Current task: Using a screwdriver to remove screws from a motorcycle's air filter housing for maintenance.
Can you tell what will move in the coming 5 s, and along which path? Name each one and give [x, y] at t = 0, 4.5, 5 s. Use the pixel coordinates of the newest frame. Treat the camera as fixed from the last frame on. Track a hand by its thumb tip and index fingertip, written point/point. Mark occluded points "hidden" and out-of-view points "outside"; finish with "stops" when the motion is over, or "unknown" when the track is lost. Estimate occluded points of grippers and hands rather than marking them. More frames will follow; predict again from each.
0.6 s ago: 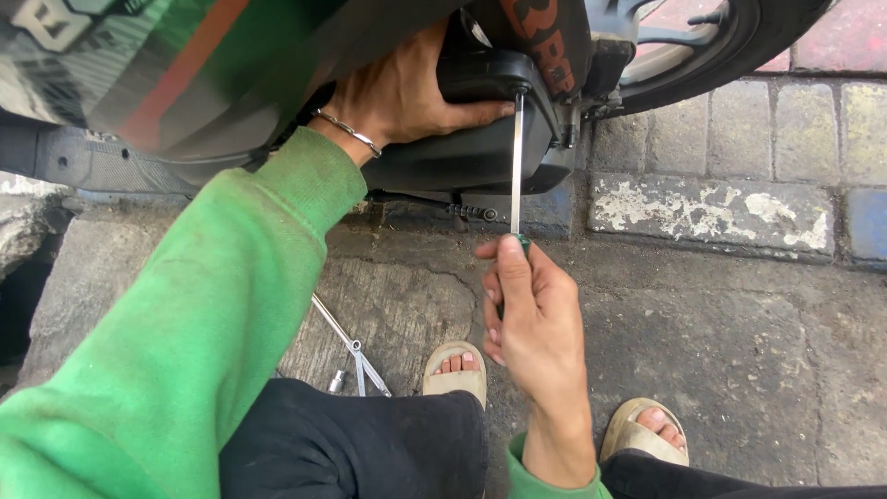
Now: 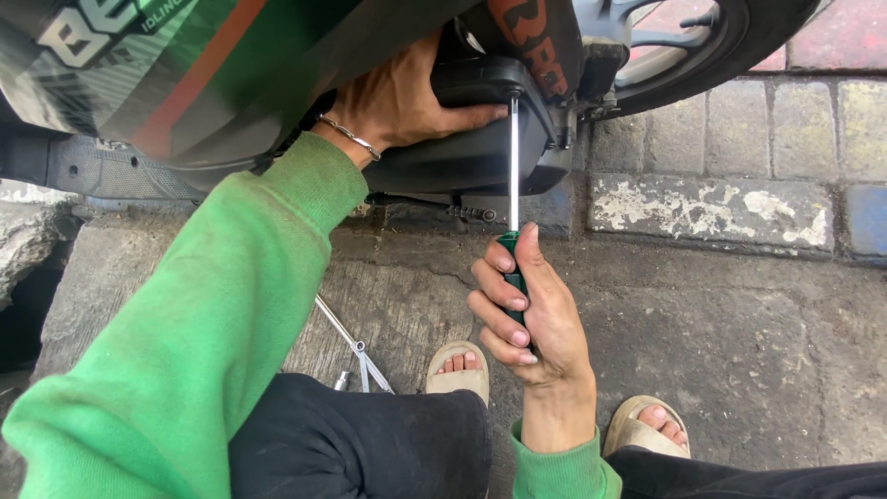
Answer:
green-handled screwdriver: [513, 231] [579, 255] [587, 263]
small metal screw: hidden [385, 254] [394, 276]
left hand: [504, 119]/[465, 5] [366, 253]/[362, 251] [389, 283]/[389, 276]
right hand: [532, 227]/[506, 269] [619, 298]/[581, 238] [627, 295]/[593, 242]

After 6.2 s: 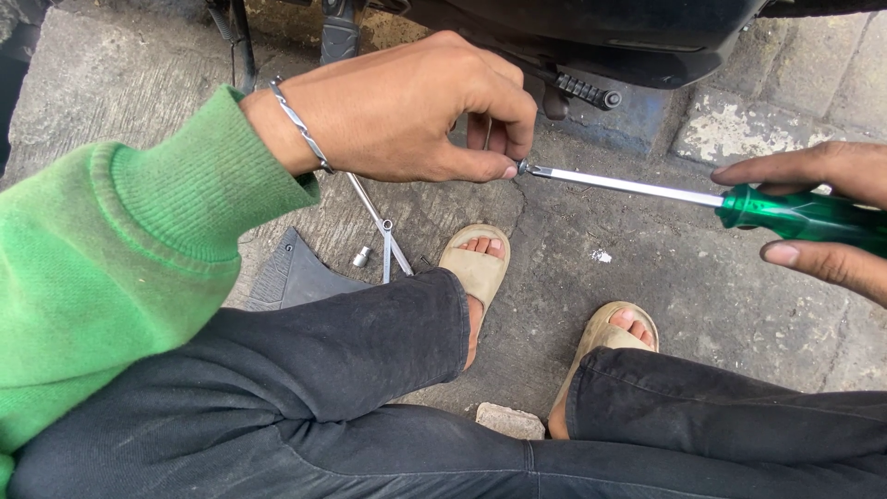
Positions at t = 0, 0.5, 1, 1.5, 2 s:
green-handled screwdriver: [718, 202] [719, 190] [704, 148] [635, 112] [590, 90]
small metal screw: [523, 168] [526, 144] [565, 15] outside outside
left hand: [510, 172]/[503, 166] [516, 143]/[510, 146] [559, 14]/[571, 13] outside [572, 10]/outside
right hand: [761, 251]/[728, 175] [761, 241]/[723, 161] [754, 226]/[708, 151] [643, 301]/[576, 159] [581, 267]/[540, 157]

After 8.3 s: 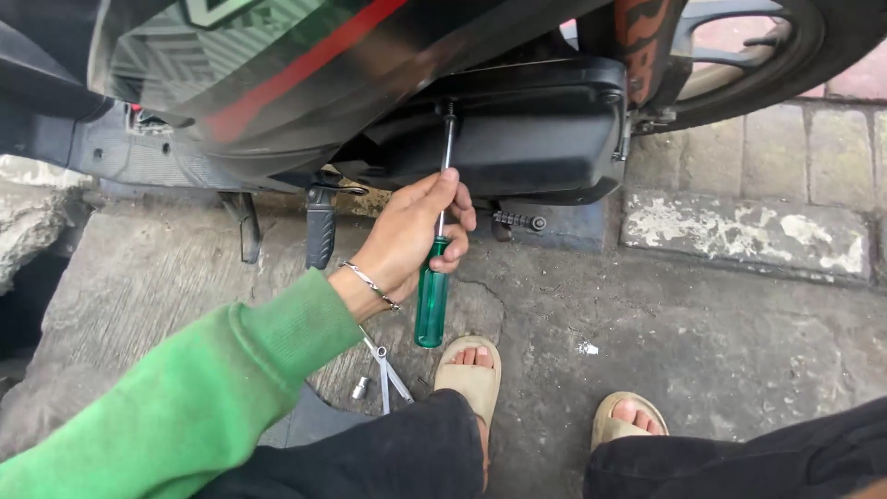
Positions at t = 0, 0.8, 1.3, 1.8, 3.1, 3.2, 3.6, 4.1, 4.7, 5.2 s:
green-handled screwdriver: [439, 233] [447, 230] [445, 234] [443, 236] [444, 241] [437, 242] [443, 248] [446, 245] [453, 247] [444, 243]
left hand: [449, 169]/[469, 201] [452, 167]/[471, 199] [455, 162]/[470, 202] [455, 167]/[471, 199] [458, 241]/[449, 252] [458, 239]/[440, 252] [446, 220]/[469, 261] [450, 261]/[446, 259] [454, 253]/[463, 281] [451, 241]/[433, 281]

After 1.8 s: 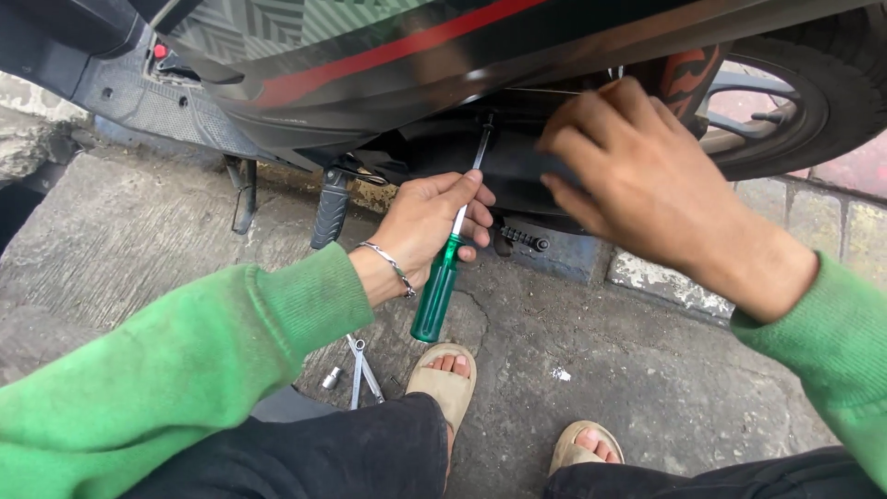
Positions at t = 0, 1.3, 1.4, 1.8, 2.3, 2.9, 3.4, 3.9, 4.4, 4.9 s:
left hand: [480, 170]/[489, 203] [467, 241]/[455, 251] [467, 239]/[447, 249] [466, 217]/[478, 261] [456, 259]/[451, 257] [466, 250]/[468, 278] [466, 238]/[442, 273] [458, 248]/[471, 263] [458, 227]/[465, 248] [461, 240]/[469, 236]
right hand: [543, 187]/[554, 151] [460, 345]/[440, 309] [453, 360]/[432, 316] [435, 339]/[430, 328] [460, 327]/[438, 331] [479, 310]/[439, 322] [450, 363]/[419, 315] [449, 356]/[430, 305] outside outside/[818, 398]

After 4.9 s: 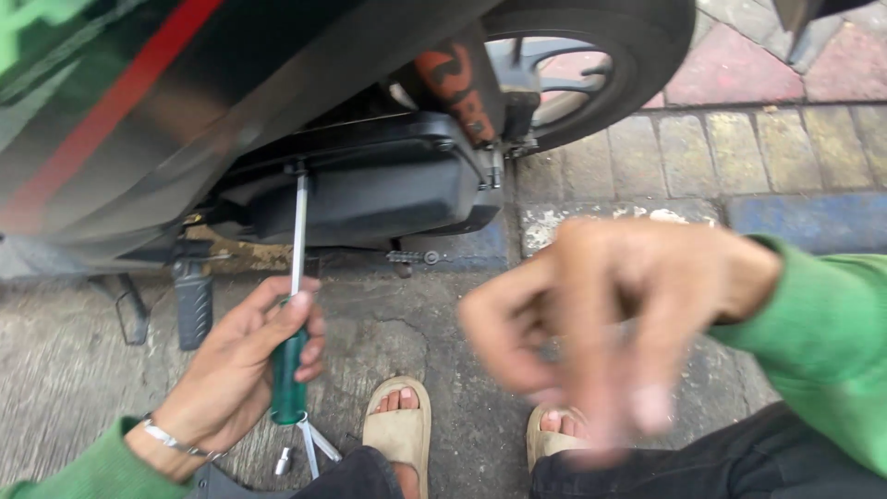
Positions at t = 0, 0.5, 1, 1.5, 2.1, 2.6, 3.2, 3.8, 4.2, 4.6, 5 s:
green-handled screwdriver: [295, 294] [304, 291] [299, 290] [296, 295] [291, 294] [291, 297] [286, 297] [276, 298] [285, 296] [304, 289] [303, 288]
left hand: [303, 302]/[320, 290] [306, 299]/[305, 287] [304, 290]/[316, 275] [307, 294]/[294, 289] [305, 313]/[317, 324] [291, 324]/[322, 322] [307, 306]/[311, 303] [285, 311]/[310, 277] [307, 298]/[322, 280] [319, 297]/[320, 292] [334, 285]/[313, 272]
right hand: [644, 437]/[564, 415] [420, 269]/[388, 229] [391, 263]/[365, 207] [304, 430]/[291, 349] [314, 240]/[298, 170] [355, 172]/[354, 103] [358, 173]/[351, 100] [357, 171]/[343, 102] [361, 175]/[345, 105] [367, 172]/[353, 104] [364, 174]/[341, 106]

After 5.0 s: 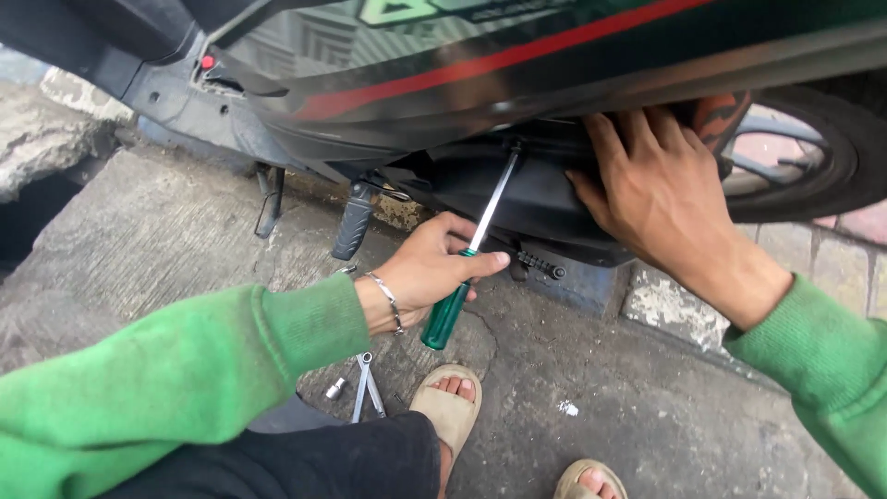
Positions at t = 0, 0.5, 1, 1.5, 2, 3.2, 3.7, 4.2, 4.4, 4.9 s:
left hand: [505, 258]/[480, 240] [502, 236]/[503, 249] [505, 237]/[505, 247] [458, 261]/[479, 256] [463, 260]/[479, 257] [464, 255]/[468, 257] [467, 265]/[477, 259] [473, 258]/[489, 261] [474, 262]/[473, 251] [470, 248]/[484, 259]
right hand: [573, 175]/[592, 111] [573, 182]/[586, 109] [465, 373]/[413, 357] [436, 344]/[429, 341] [459, 342]/[420, 330] [442, 340]/[420, 331] [441, 331]/[436, 325] [430, 341]/[432, 338] [446, 339]/[432, 334] [430, 325]/[433, 320]

